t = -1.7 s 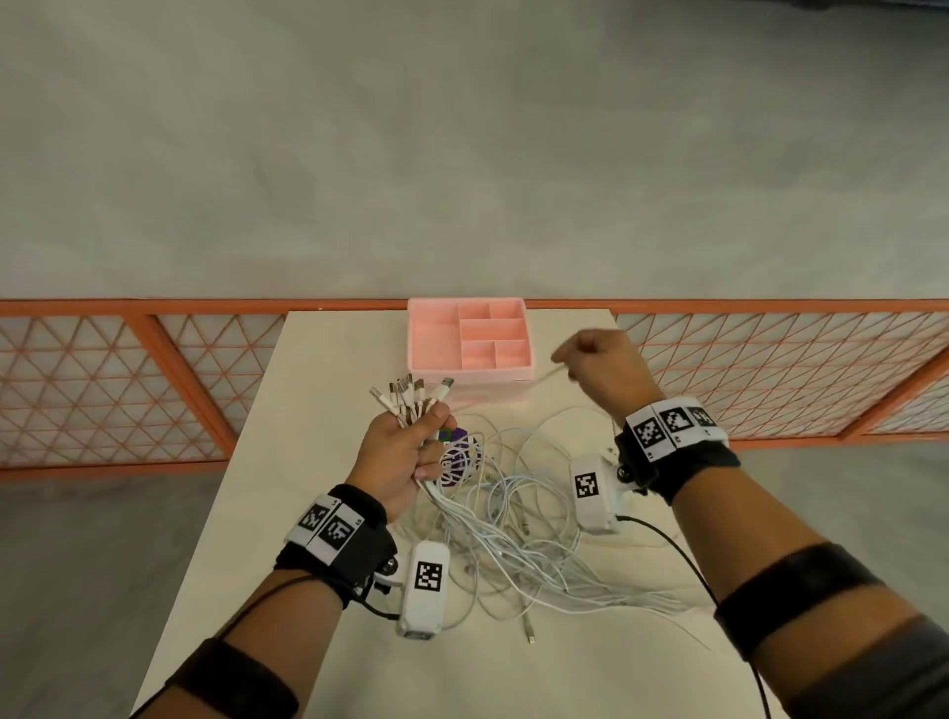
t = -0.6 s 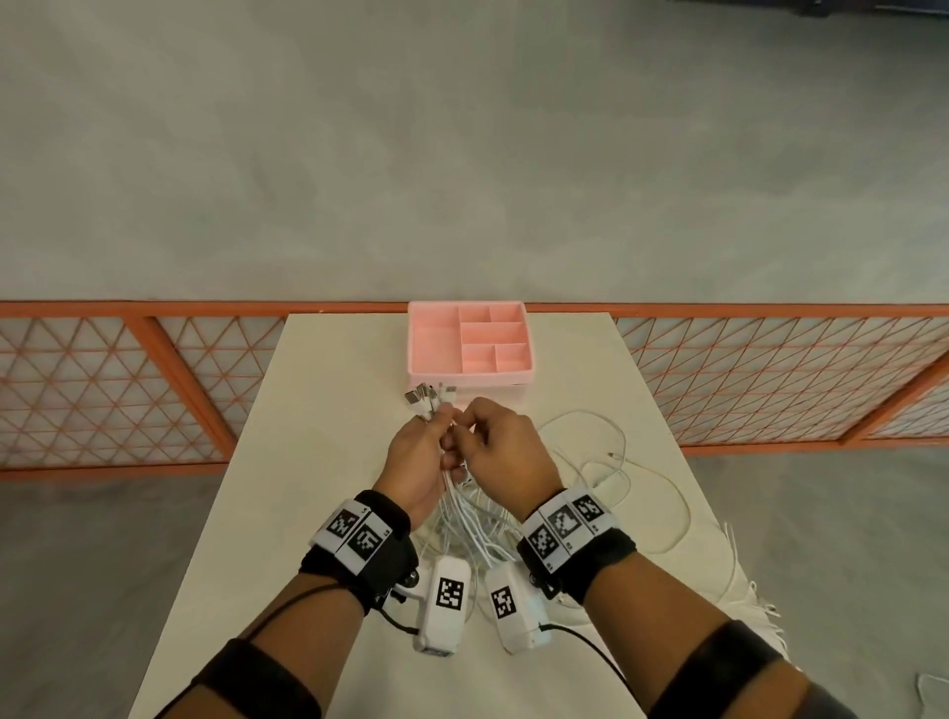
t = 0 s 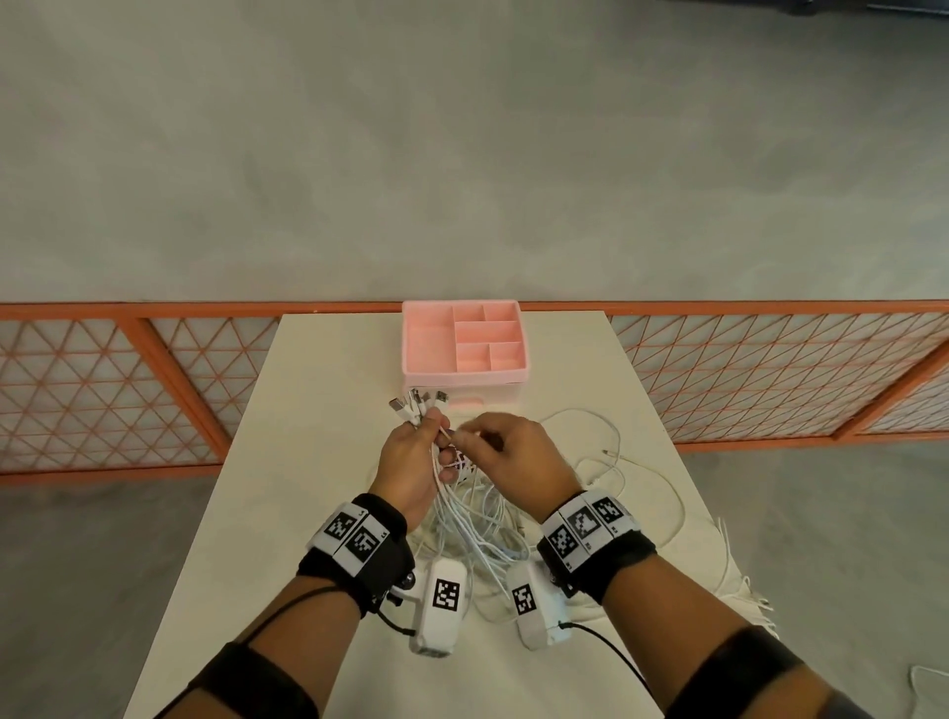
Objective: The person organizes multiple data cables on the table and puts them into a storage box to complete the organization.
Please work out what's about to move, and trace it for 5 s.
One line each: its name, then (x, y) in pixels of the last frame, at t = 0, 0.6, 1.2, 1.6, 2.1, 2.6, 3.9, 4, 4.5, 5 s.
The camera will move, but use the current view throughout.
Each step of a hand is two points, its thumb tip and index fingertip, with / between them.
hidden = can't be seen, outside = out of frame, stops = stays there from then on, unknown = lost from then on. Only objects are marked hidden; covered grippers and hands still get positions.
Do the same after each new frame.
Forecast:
bundle of white data cables: (460, 519) (464, 511) (465, 515) (443, 455) (466, 454) (465, 472) (481, 515) (486, 518) stops
white data cable: hidden hidden hidden hidden hidden hidden (543, 419) (534, 407) (531, 343) (526, 335)
left hand: (436, 411)/(450, 429) (467, 452)/(485, 463) (459, 452)/(478, 454) (422, 381)/(427, 399) (305, 351)/(308, 366) (321, 348)/(326, 361) (410, 369)/(409, 384) (430, 381)/(425, 395) (444, 379)/(438, 396) (438, 395)/(431, 407)
right hand: (456, 430)/(457, 432) (459, 406)/(442, 392) (443, 392)/(444, 421) (412, 464)/(426, 424) (610, 511)/(626, 517) (621, 562)/(625, 558) (546, 391)/(564, 405) (539, 373)/(556, 393) (548, 314)/(561, 343) (548, 293)/(548, 306)

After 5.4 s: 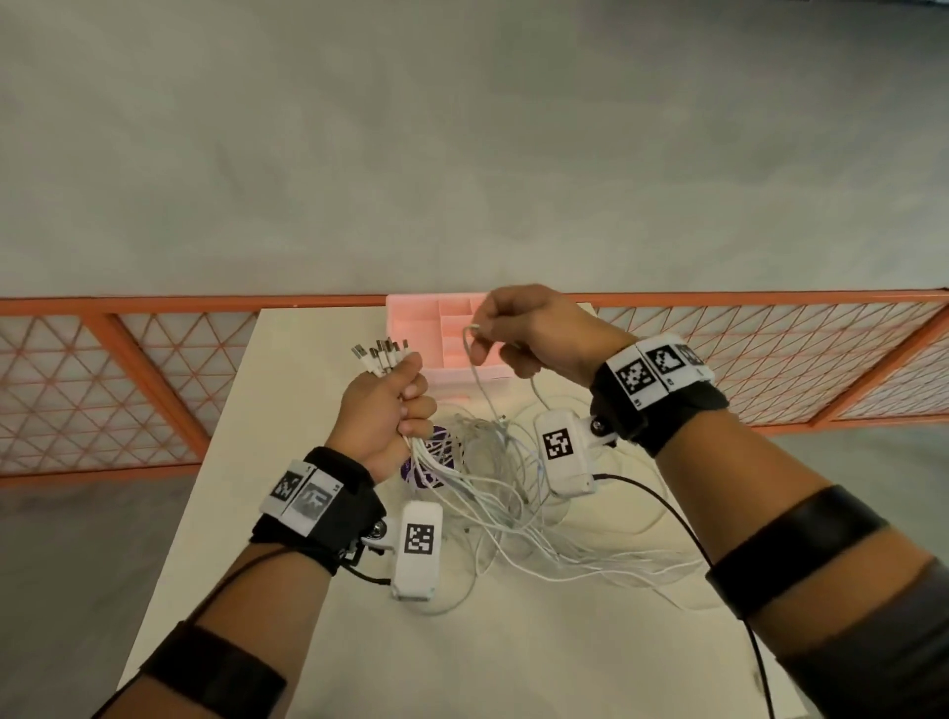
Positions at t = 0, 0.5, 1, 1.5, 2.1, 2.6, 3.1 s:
bundle of white data cables: (477, 514) (475, 529) (468, 524) (448, 477) (444, 522) stops
white data cable: (472, 348) (493, 273) (502, 310) (447, 391) (470, 384) (467, 393) (475, 382)
left hand: (417, 359)/(414, 373) (446, 386)/(450, 408) (425, 396)/(438, 411) (436, 363)/(449, 368) (440, 406)/(436, 419) (449, 422)/(448, 431) (419, 430)/(412, 429)
right hand: (481, 326)/(485, 334) (532, 235)/(523, 235) (559, 278)/(544, 281) (441, 394)/(435, 386) (466, 385)/(474, 393) (472, 396)/(473, 401) (494, 391)/(499, 410)

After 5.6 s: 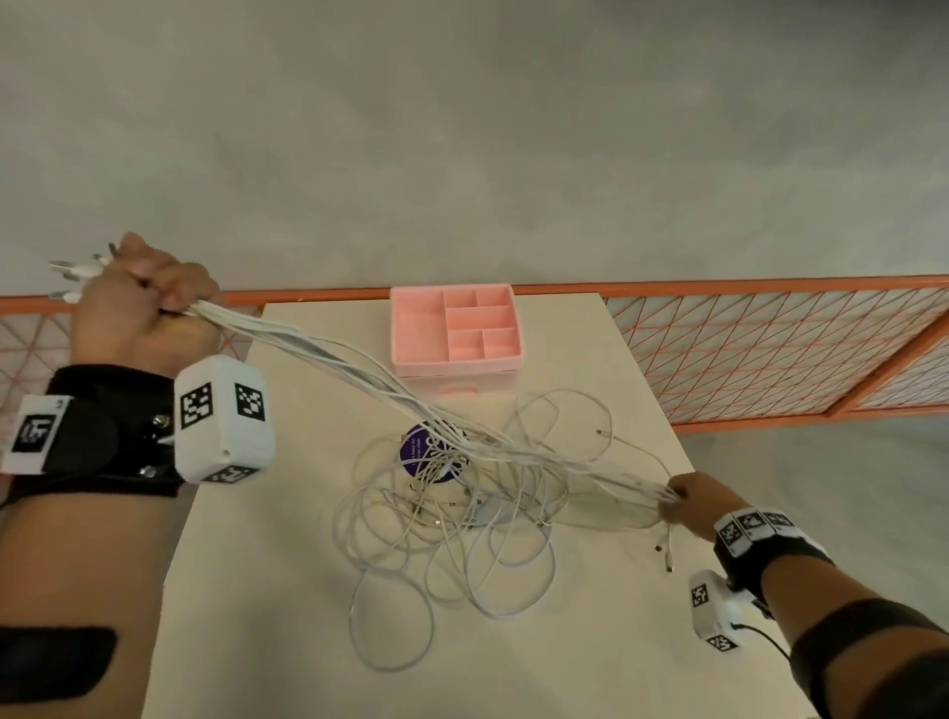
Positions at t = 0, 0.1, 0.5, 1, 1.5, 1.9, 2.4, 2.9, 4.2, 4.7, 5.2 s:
bundle of white data cables: (415, 408) (424, 434) (436, 581) (434, 588) (446, 592) (448, 596) (460, 597) (464, 599) (456, 612) (457, 522) (453, 588)
white data cable: hidden hidden hidden (558, 520) (562, 483) (571, 501) (541, 383) (501, 282) (525, 366) (442, 326) hidden
white data cable: hidden hidden hidden hidden hidden hidden hidden hidden hidden (532, 444) (534, 345)
right hand: (663, 516)/(675, 519) (671, 572)/(681, 555) (614, 485)/(614, 490) (565, 520)/(567, 512) (570, 488)/(563, 489) (598, 497)/(568, 504) (588, 373)/(561, 376) (577, 238)/(562, 215) (582, 351)/(556, 339) (537, 441)/(549, 455) (547, 319)/(547, 329)

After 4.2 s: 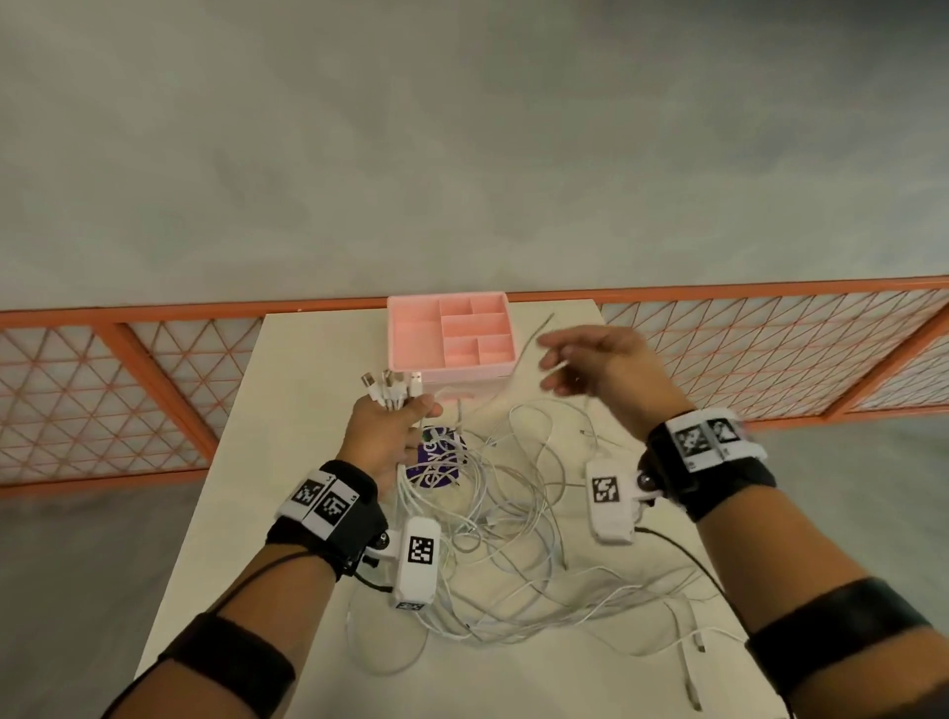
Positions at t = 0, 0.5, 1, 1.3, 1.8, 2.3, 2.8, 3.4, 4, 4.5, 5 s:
bundle of white data cables: (451, 611) (450, 521) (448, 588) (479, 568) (471, 575) (487, 485) (479, 501) (476, 487) (428, 419) (432, 454) (489, 614)
white data cable: (516, 371) (434, 333) hidden hidden hidden hidden hidden hidden hidden hidden hidden
white data cable: hidden (525, 447) (523, 350) (470, 341) (695, 224) (494, 403) (505, 309) hidden hidden hidden hidden
left hand: (427, 400)/(430, 409) (395, 332)/(397, 338) (390, 380)/(383, 388) (460, 363)/(466, 364) (449, 406)/(451, 421) (501, 323)/(508, 335) (468, 324)/(482, 344) (309, 257)/(313, 277) (332, 243)/(333, 252) (198, 356)/(181, 352) (386, 469)/(390, 494)
right hand: (570, 355)/(544, 344) (530, 444)/(542, 458) (534, 325)/(535, 334) (478, 326)/(472, 327) (769, 123)/(774, 104) (459, 416)/(453, 400) (477, 393)/(467, 394) (789, 476)/(810, 513) (405, 451)/(432, 474) (678, 522)/(696, 542) (696, 582)/(708, 564)

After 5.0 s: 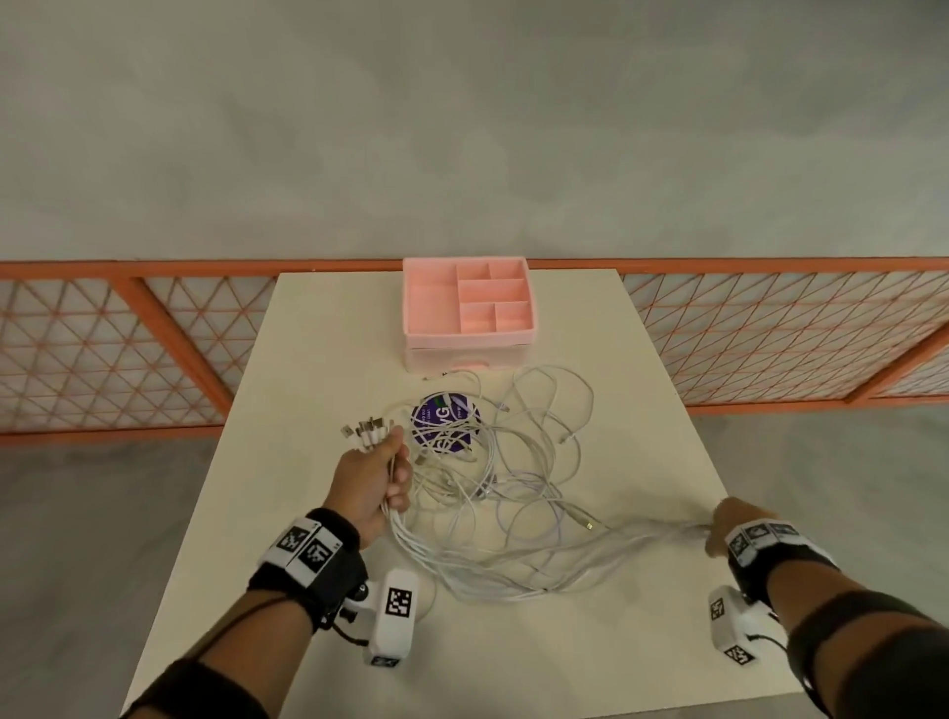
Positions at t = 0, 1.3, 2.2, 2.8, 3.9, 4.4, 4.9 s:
bundle of white data cables: (497, 578) (497, 540) (498, 533) (499, 546) (492, 537) (468, 542) (483, 528)
white data cable: hidden (449, 466) (450, 481) (478, 462) (461, 474) (474, 532) (542, 350)
left hand: (399, 432)/(402, 457) (435, 398)/(447, 404) (408, 393)/(409, 403) (454, 410)/(455, 423) (456, 410)/(457, 426) (411, 414)/(407, 438) (413, 413)/(409, 431)
right hand: (707, 559)/(720, 542) (456, 492)/(460, 495) (447, 495)/(464, 505) (482, 453)/(486, 465) (455, 452)/(463, 472) (458, 518)/(466, 535) (588, 341)/(578, 363)

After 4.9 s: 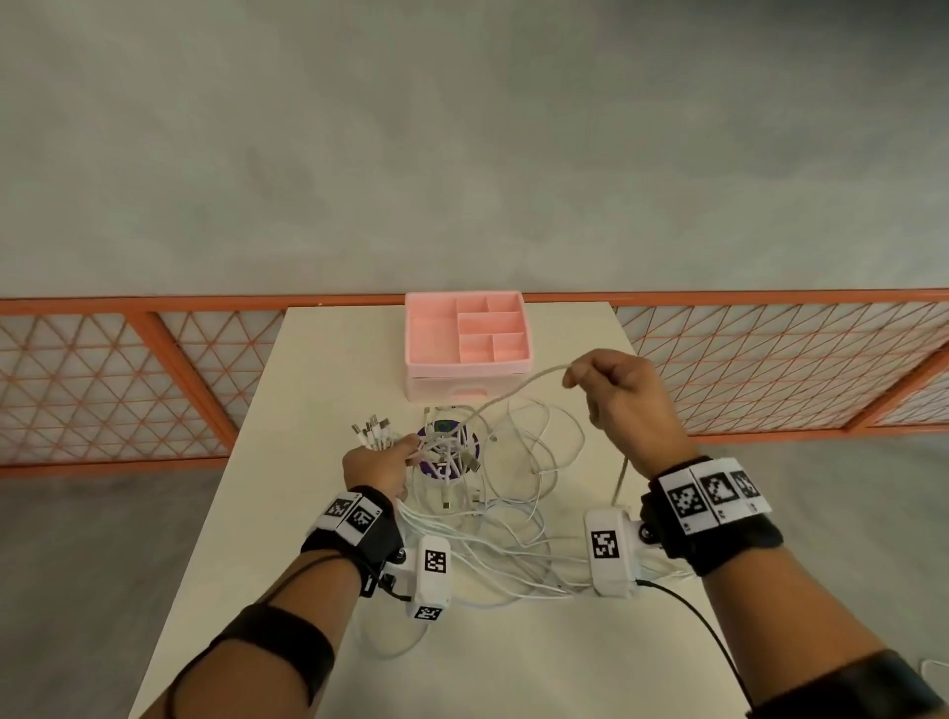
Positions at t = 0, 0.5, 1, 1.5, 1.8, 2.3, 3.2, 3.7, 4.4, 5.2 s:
bundle of white data cables: (482, 551) (478, 550) (488, 541) (484, 539) (485, 533) (475, 526) (476, 530) (466, 532) (478, 522) (478, 526)
white data cable: (534, 377) (513, 400) (498, 359) (564, 343) (486, 426) (470, 381) (481, 424) (475, 420) (497, 417) (506, 417)
left hand: (414, 438)/(410, 456) (426, 416)/(413, 441) (469, 419)/(454, 439) (462, 414)/(429, 412) (479, 415)/(450, 411) (471, 421)/(450, 413) (484, 433)/(470, 432) (456, 442)/(444, 447) (487, 433)/(483, 426) (470, 428)/(465, 427)
right hand: (576, 368)/(567, 387) (544, 392)/(532, 404) (534, 331)/(515, 341) (608, 348)/(592, 340) (488, 418)/(496, 426) (490, 368)/(488, 392) (485, 416)/(495, 429) (479, 414)/(498, 432) (506, 413)/(515, 428) (516, 405)/(524, 417)

